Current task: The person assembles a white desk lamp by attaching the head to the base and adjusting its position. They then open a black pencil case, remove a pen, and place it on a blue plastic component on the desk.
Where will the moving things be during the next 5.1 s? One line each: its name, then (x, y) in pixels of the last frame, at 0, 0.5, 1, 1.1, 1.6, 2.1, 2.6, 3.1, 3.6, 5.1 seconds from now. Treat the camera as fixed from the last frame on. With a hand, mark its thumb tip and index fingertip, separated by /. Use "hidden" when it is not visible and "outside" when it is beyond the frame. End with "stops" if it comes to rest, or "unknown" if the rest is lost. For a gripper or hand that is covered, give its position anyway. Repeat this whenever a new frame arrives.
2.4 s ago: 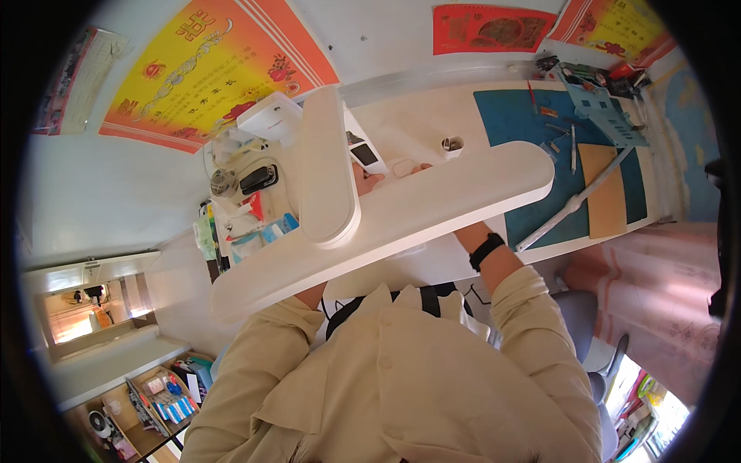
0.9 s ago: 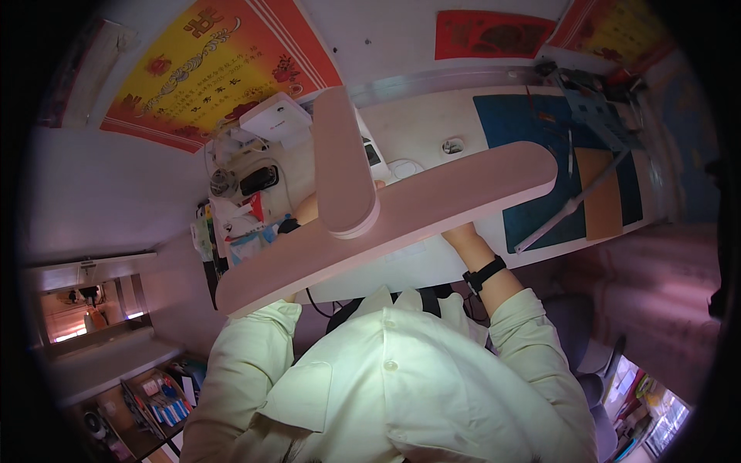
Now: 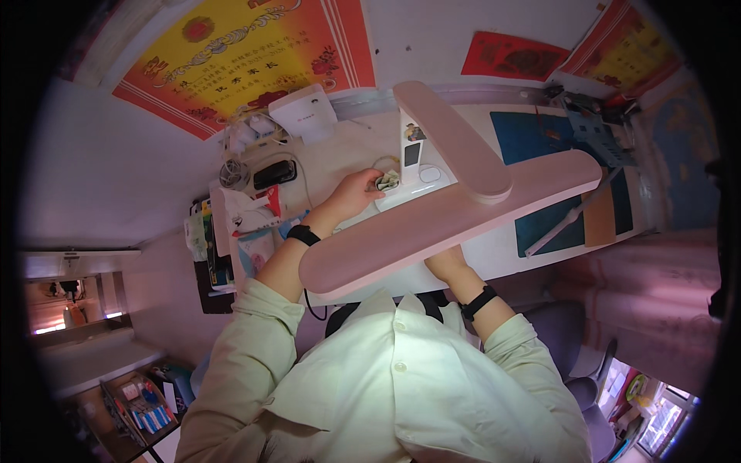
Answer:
left hand: (382, 195)/(382, 178) (382, 194)/(382, 177) (380, 196)/(381, 178) (380, 197)/(380, 178) (382, 198)/(377, 176) (386, 193)/(376, 179) (387, 195)/(379, 177) (386, 195)/(378, 179) (369, 204)/(366, 196) (399, 245)/(397, 223)
right hand: (427, 244)/(421, 232) (425, 239)/(418, 228) (431, 238)/(425, 229) (430, 238)/(423, 228) (474, 185)/(475, 167) (464, 165)/(459, 145) (423, 174)/(415, 154) (426, 177)/(420, 159) (450, 173)/(441, 173) (448, 210)/(443, 198)

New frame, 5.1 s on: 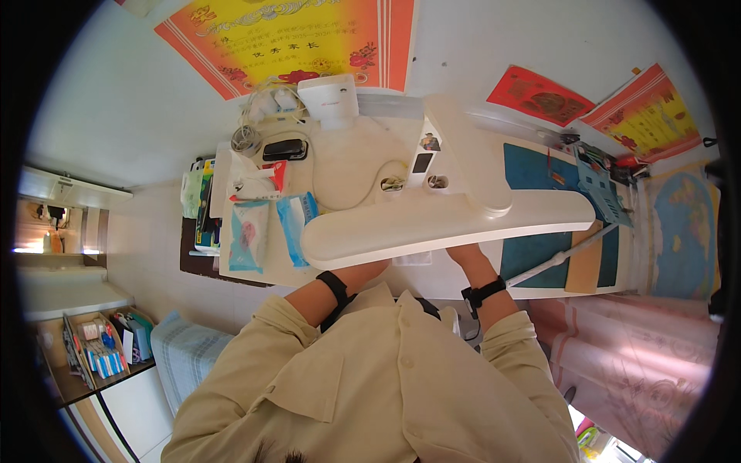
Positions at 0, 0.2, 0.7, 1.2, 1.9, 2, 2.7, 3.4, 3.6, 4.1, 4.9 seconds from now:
white desk lamp: (423, 164) (423, 164) (423, 164) (423, 164) (448, 171) (448, 169) (439, 115) (416, 91) (415, 90) (442, 90) (442, 90)
left hand: (388, 247)/(391, 226) (381, 237)/(384, 219) (398, 239)/(402, 231) (374, 219)/(372, 206) (377, 182)/(385, 164) (380, 190)/(387, 172) (405, 153)/(404, 135) (391, 140)/(393, 119) (382, 132)/(391, 112) (400, 176)/(405, 151) (492, 262)/(491, 263)
right hand: (442, 225)/(440, 213) (447, 225)/(445, 212) (431, 247)/(428, 242) (465, 232)/(469, 219) (432, 204)/(434, 183) (433, 202)/(434, 182) (443, 144)/(446, 135) (440, 141)/(448, 124) (449, 177)/(457, 155) (536, 240)/(543, 239) (527, 234)/(527, 220)

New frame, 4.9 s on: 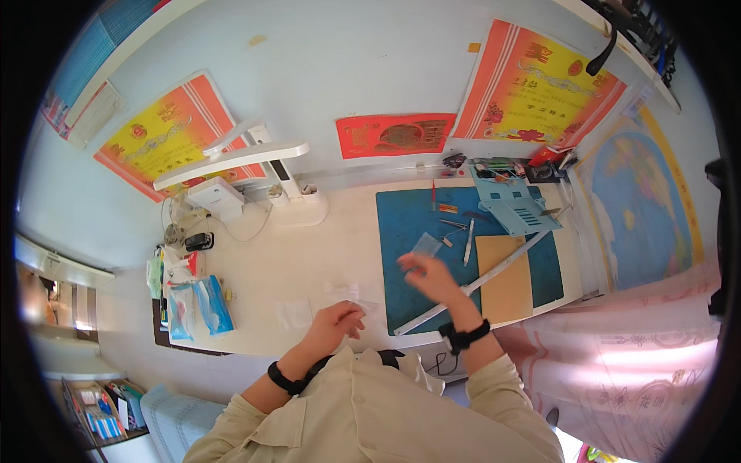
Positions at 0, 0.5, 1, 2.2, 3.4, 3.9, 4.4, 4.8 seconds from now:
small clear plastic bag: (425, 247) (397, 276) (358, 308) (312, 315) (263, 307) (288, 315) (344, 303) (331, 298)
long narrow plastic sleeve: (472, 287) (472, 287) (472, 287) (472, 287) (472, 287) (472, 287) (472, 285) (492, 306)
left hand: (357, 316)/(361, 316) (311, 315)/(319, 310) (363, 314)/(371, 309) (316, 314)/(327, 304) (264, 318)/(271, 317) (295, 322)/(296, 324) (339, 297)/(342, 301) (333, 302)/(336, 305)
right hand: (408, 279)/(406, 264) (401, 273)/(401, 264) (367, 300)/(367, 294) (323, 312)/(319, 308) (276, 322)/(288, 304) (304, 332)/(313, 306) (476, 273)/(486, 282) (498, 296)/(496, 296)

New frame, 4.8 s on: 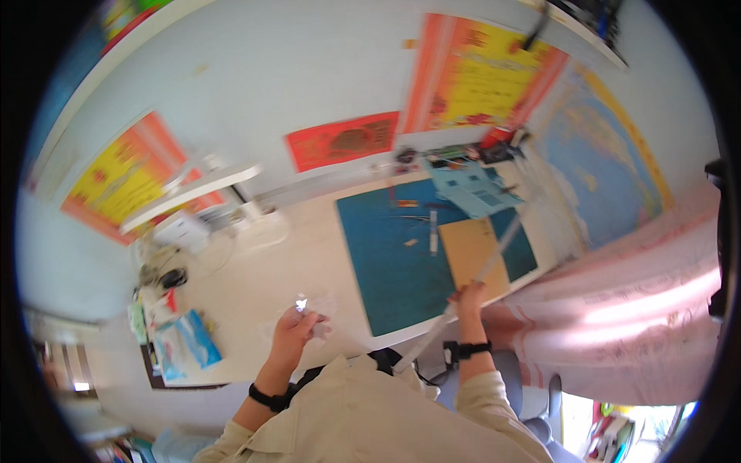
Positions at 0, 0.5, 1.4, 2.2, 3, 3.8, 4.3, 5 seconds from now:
small clear plastic bag: (308, 310) (205, 372) (195, 407) (198, 401) (235, 355) (358, 304) (368, 294) (345, 298)
long narrow plastic sleeve: (469, 289) (455, 328) (232, 280) (258, 269) (235, 268) stops
light blue plastic book stand: (470, 189) (470, 189) (470, 189) (470, 189) (470, 189) (467, 191) (465, 198) (466, 204)
tan notebook: (474, 257) (474, 257) (474, 257) (474, 257) (474, 257) (474, 257) (474, 257) (473, 272)
left hand: (311, 314)/(314, 316) (231, 364)/(235, 367) (204, 395)/(207, 393) (206, 398)/(208, 399) (250, 353)/(257, 347) (348, 306)/(350, 303) (358, 294)/(357, 293) (339, 296)/(339, 298)
right hand: (472, 279)/(471, 279) (412, 340)/(419, 329) (229, 289)/(224, 279) (232, 278)/(225, 268) (386, 319)/(385, 310) (516, 198)/(509, 200) (503, 216)/(498, 212) (477, 282)/(496, 269)

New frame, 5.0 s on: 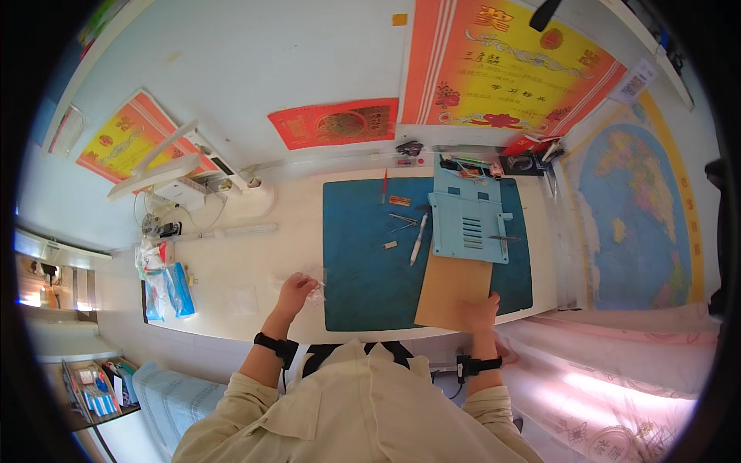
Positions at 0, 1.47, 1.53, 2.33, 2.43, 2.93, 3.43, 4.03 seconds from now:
small clear plastic bag: (310, 286) (278, 255) stops
tan notebook: (454, 294) (326, 289) stops
metal drawing compass: (404, 221) (404, 221) (404, 221) (387, 264) (399, 280) (440, 297) (423, 304) (450, 290)
left hand: (311, 280)/(311, 282) (284, 253)/(272, 229) (284, 255)/(272, 232) (392, 291)/(384, 283) (402, 302)/(394, 299) (423, 306)/(412, 313) (423, 312)/(416, 317) (449, 288)/(444, 287)
right hand: (460, 302)/(486, 294) (378, 285)/(366, 283) (387, 268)/(377, 263) (395, 269)/(396, 263) (402, 283)/(403, 278) (438, 287)/(439, 284) (424, 304)/(413, 301) (441, 298)/(433, 275)

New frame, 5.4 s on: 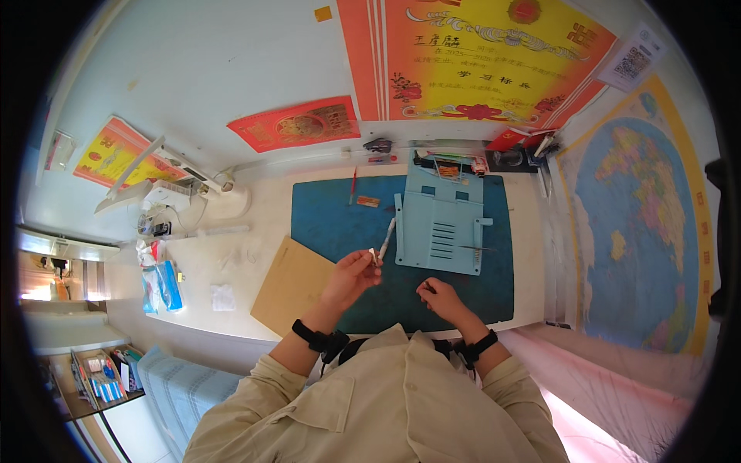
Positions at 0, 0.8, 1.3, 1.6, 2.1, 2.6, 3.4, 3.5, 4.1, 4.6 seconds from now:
light blue plastic book stand: (441, 220) (441, 220) (438, 219) (439, 223) (423, 262) stops
metal drawing compass: (426, 289) (481, 259) (485, 222) (481, 231) (490, 246) (492, 242) (496, 236) stops
white pen: (386, 241) (387, 227) (354, 214) (359, 225) stops
small red and white figurine: (478, 167) (478, 167) (478, 167) (478, 167) (478, 167) (467, 202) (525, 203) (536, 207) (543, 199) (543, 199)
left hand: (366, 253)/(374, 256) (377, 249)/(369, 245) (364, 236)/(352, 233) (401, 241)/(389, 231) (386, 291)/(372, 282) (402, 235)/(392, 228) (411, 218)/(406, 218) (414, 219)/(410, 221) (415, 213)/(420, 215) (418, 195)/(423, 189)
right hand: (421, 292)/(420, 293) (470, 261)/(473, 261) (474, 224)/(485, 217) (463, 241)/(479, 221) (482, 254)/(486, 243) (472, 207)/(477, 195) (515, 210)/(520, 196) (531, 211)/(537, 198) (470, 231)/(467, 220) (433, 234)/(434, 214)

